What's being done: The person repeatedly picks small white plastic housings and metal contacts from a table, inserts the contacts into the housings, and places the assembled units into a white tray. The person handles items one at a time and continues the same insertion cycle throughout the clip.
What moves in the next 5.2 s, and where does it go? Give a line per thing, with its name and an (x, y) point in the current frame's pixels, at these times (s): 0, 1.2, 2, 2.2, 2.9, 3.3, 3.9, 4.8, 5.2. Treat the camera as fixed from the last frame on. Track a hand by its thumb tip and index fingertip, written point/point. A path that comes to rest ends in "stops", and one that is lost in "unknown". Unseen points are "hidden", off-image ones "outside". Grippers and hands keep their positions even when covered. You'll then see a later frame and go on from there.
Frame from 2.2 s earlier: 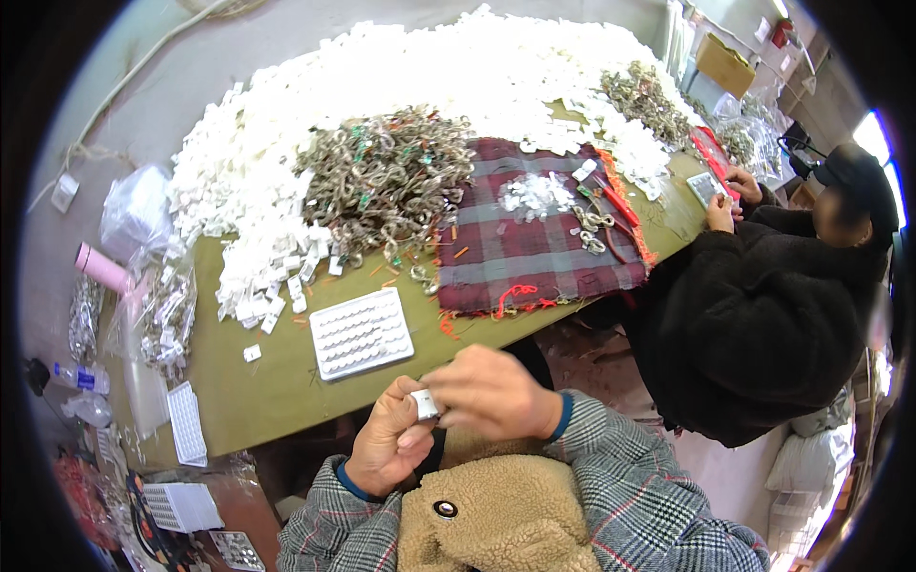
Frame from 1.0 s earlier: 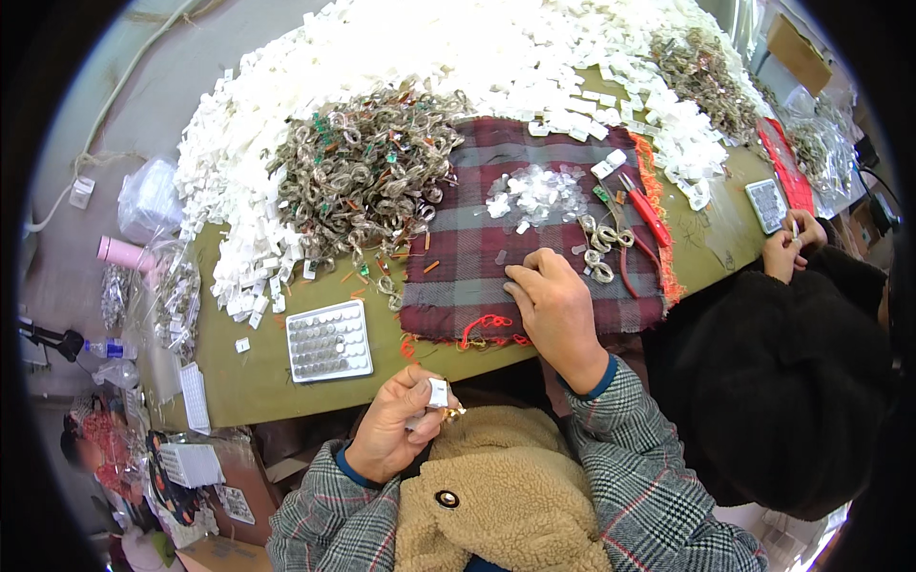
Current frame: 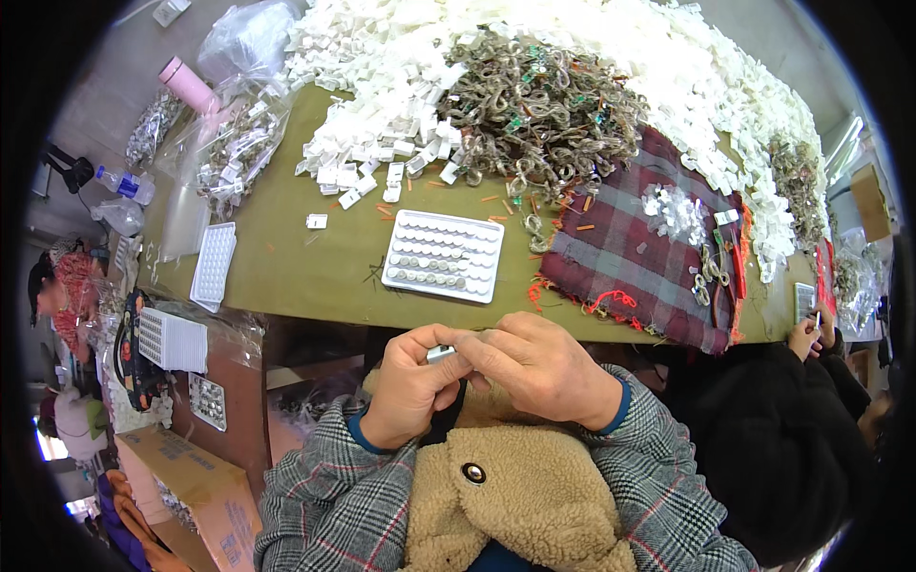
white plastic battery housing with light wire: (441, 353) (385, 363) (380, 340) (343, 333) (341, 325) (347, 324) (335, 328) (367, 329) (368, 329)
white hinged plastic housing: (394, 182) (394, 182) (394, 182) (394, 182) (344, 281) (359, 278) (344, 278) (386, 317) (384, 320)
coiled wire with green contact board: hidden hidden hidden hidden hidden (468, 159) (426, 186) (399, 310) (397, 313)
left hand: (463, 350)/(473, 341) (412, 363)/(423, 358) (384, 335)/(399, 323) (351, 295)/(376, 284) (351, 291)/(370, 284) (355, 287)/(377, 283) (345, 287)/(369, 275) (392, 334)/(402, 315) (405, 343)/(399, 318)
right hand: (502, 356)/(461, 334) (448, 391)/(391, 347) (409, 347)/(404, 340) (444, 227)/(440, 218) (383, 316)/(370, 301) (485, 184)/(473, 178) (435, 167)/(433, 154) (415, 347)/(416, 335) (410, 339)/(410, 330)

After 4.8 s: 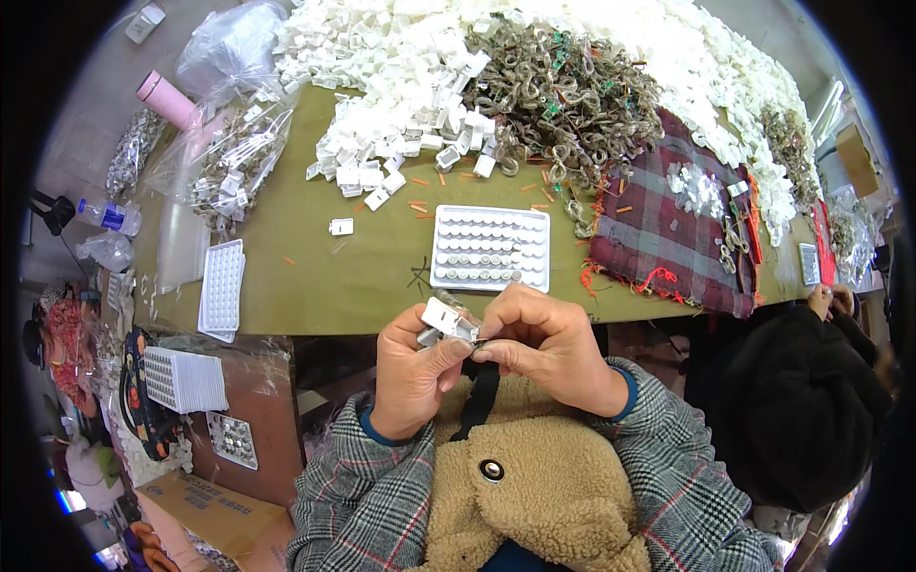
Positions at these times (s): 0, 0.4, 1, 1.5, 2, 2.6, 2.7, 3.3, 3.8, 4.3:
white plastic battery housing with light wire: (428, 337) (428, 337) (431, 339) (430, 340) hidden hidden hidden hidden (440, 359) (435, 335)
white hinged plastic housing: (451, 322) (450, 324) (454, 323) (441, 323) (432, 338) (439, 332) (440, 332) (443, 350) (471, 336) (463, 316)
coiled wire with green contact board: (461, 312) (460, 315) (462, 308) (463, 314) (452, 315) (465, 314) (463, 314) (465, 322) (481, 356) (483, 347)
left hand: (460, 339)/(463, 317) (472, 347)/(461, 321) (476, 345)/(463, 322) (455, 342)/(458, 323) (452, 350)/(441, 330) (453, 343)/(439, 335) (454, 341)/(440, 333) (454, 361)/(447, 348) (470, 358)/(480, 337) (462, 336)/(473, 321)
right hand: (484, 349)/(484, 336) (481, 342)/(477, 332) (491, 351)/(472, 333) (479, 366)/(471, 337) (484, 363)/(476, 336) (489, 360)/(493, 344) (488, 362)/(490, 344) (485, 361)/(488, 358) (497, 361)/(500, 338) (527, 290)/(523, 273)

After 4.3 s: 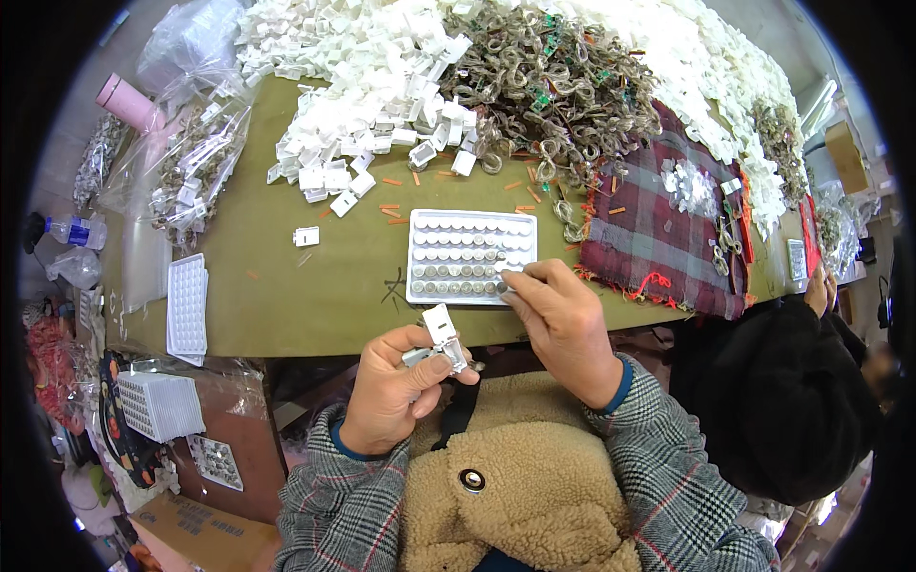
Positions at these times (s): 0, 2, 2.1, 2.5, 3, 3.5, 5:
white plastic battery housing with light wire: (415, 356) (432, 345) (432, 344) (433, 363) (424, 372) (419, 381) (399, 366)
white hinged plastic housing: (445, 339) (465, 325) (466, 325) (473, 344) (456, 351) (447, 331) (419, 334)
coiled wire with green contact board: (468, 368) hidden hidden hidden (481, 374) (482, 354) hidden
left hand: (444, 357)/(455, 338) (453, 339)/(470, 325) (454, 340)/(470, 324) (472, 369)/(480, 348) (454, 370)/(462, 353) (440, 345)/(452, 330) (425, 353)/(439, 343)
right hand: (513, 302)/(509, 284) (487, 340)/(489, 297) (488, 341)/(491, 299) (490, 361)/(496, 339) (515, 348)/(507, 334) (520, 253)/(513, 235) (450, 392)/(435, 350)

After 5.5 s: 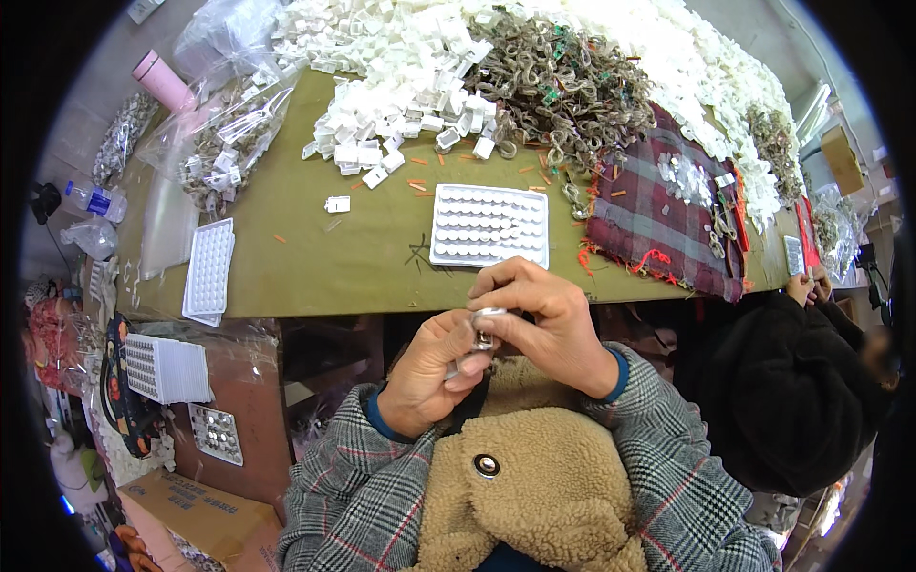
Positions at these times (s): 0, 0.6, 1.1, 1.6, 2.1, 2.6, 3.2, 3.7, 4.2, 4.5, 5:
white plastic battery housing with light wire: (452, 370) (496, 354) (530, 341) (489, 345) (463, 356) (470, 334) hidden hidden hidden hidden hidden
white hinged plastic housing: (487, 323) (507, 325) (547, 317) (516, 311) (484, 324) (490, 311) (222, 106) hidden hidden hidden hidden
white hinged plastic housing: (384, 169) (384, 169) (384, 169) (384, 169) (384, 169) (384, 169) (384, 169) (384, 169) (390, 168) (381, 224) (507, 209)
coiled wire with green contact board: hidden hidden (566, 341) (532, 328) hidden hidden hidden hidden hidden hidden hidden
coiled wire with green contact board: (575, 202) (575, 202) (575, 202) (575, 202) (575, 202) (575, 202) (575, 202) (575, 202) (575, 202) (559, 180) (575, 211)
left hand: (462, 315)/(488, 322) (489, 300)/(509, 314) (534, 295)/(540, 306) (492, 302)/(514, 291) (466, 315)/(483, 304) (482, 297)/(490, 289) (226, 109)/(223, 103) (350, 199)/(338, 188) (386, 183)/(390, 166) (373, 232)/(372, 223) (502, 230)/(502, 215)
right hand: (477, 324)/(476, 295) (526, 348)/(539, 323) (654, 225)/(657, 215) (554, 300)/(553, 293) (503, 321)/(502, 309) (508, 305)/(507, 295) (591, 251)/(587, 243) (592, 249)/(588, 241) (591, 240)/(587, 234) (561, 188)/(569, 186) (577, 222)/(584, 219)

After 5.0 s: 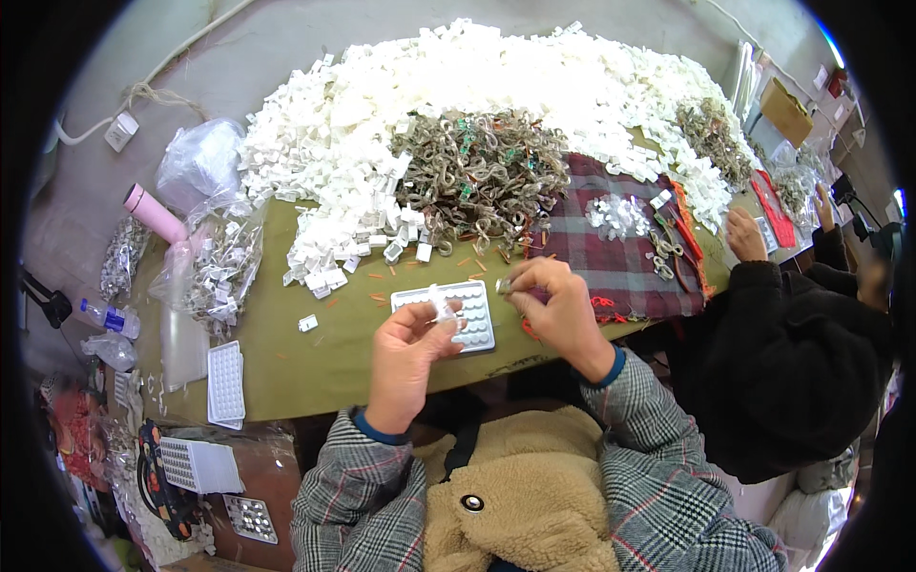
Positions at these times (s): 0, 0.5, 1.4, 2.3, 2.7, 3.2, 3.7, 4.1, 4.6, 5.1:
white hinged plastic housing: (442, 306) (453, 347) (444, 374) (420, 383) (426, 388) (439, 375) (440, 366) (441, 365) (435, 359) (441, 364)
coiled wire with green contact board: (508, 287) (478, 365) (495, 413) (457, 383) (460, 389) stops
left hand: (444, 323)/(445, 310) (457, 364)/(453, 350) (439, 386)/(447, 371) (435, 392)/(425, 378) (447, 397)/(430, 385) (435, 384)/(450, 370) (441, 379)/(449, 369) stops
right hand: (513, 296)/(517, 292) (489, 373)/(483, 357) (462, 385)/(461, 381) (468, 406)/(456, 373) (466, 392)/(471, 387) (465, 387)/(469, 378) (480, 328)/(466, 312) (483, 316)/(478, 305) (484, 332)/(477, 322) (492, 327)/(483, 316)

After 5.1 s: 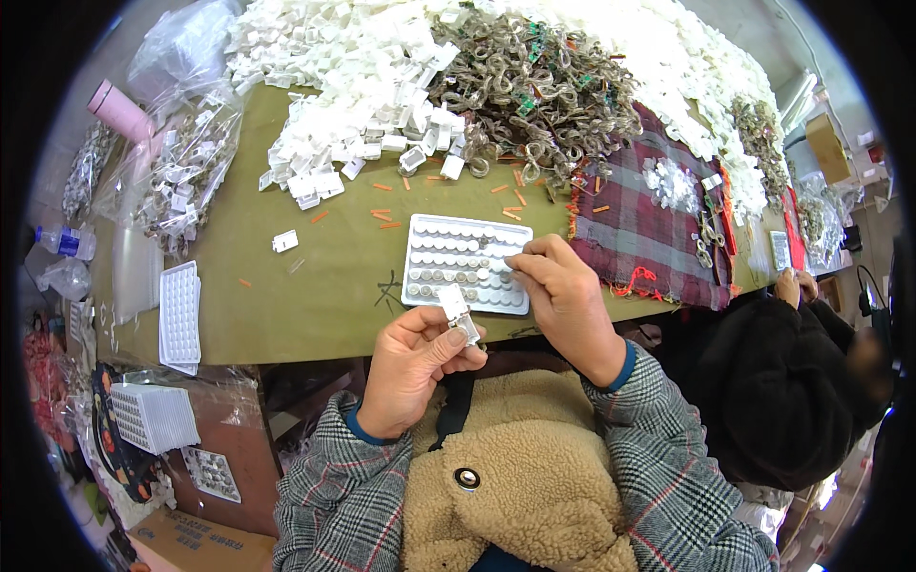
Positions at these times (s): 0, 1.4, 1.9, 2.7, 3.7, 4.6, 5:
white hinged plastic housing: (459, 316) (450, 327) (468, 323) (478, 332) (472, 356) (459, 433) (473, 395)
left hand: (456, 331)/(463, 315) (451, 340)/(464, 323) (467, 336)/(477, 318) (468, 339)/(483, 327) (478, 377)/(481, 371) (456, 428)/(464, 430) (449, 373)/(469, 383)
right hand: (523, 277)/(515, 262) (518, 288)/(513, 260) (512, 250)/(503, 227) (499, 345)/(485, 336) (473, 361)/(481, 359) (467, 448)/(469, 454) (498, 417)/(506, 406)

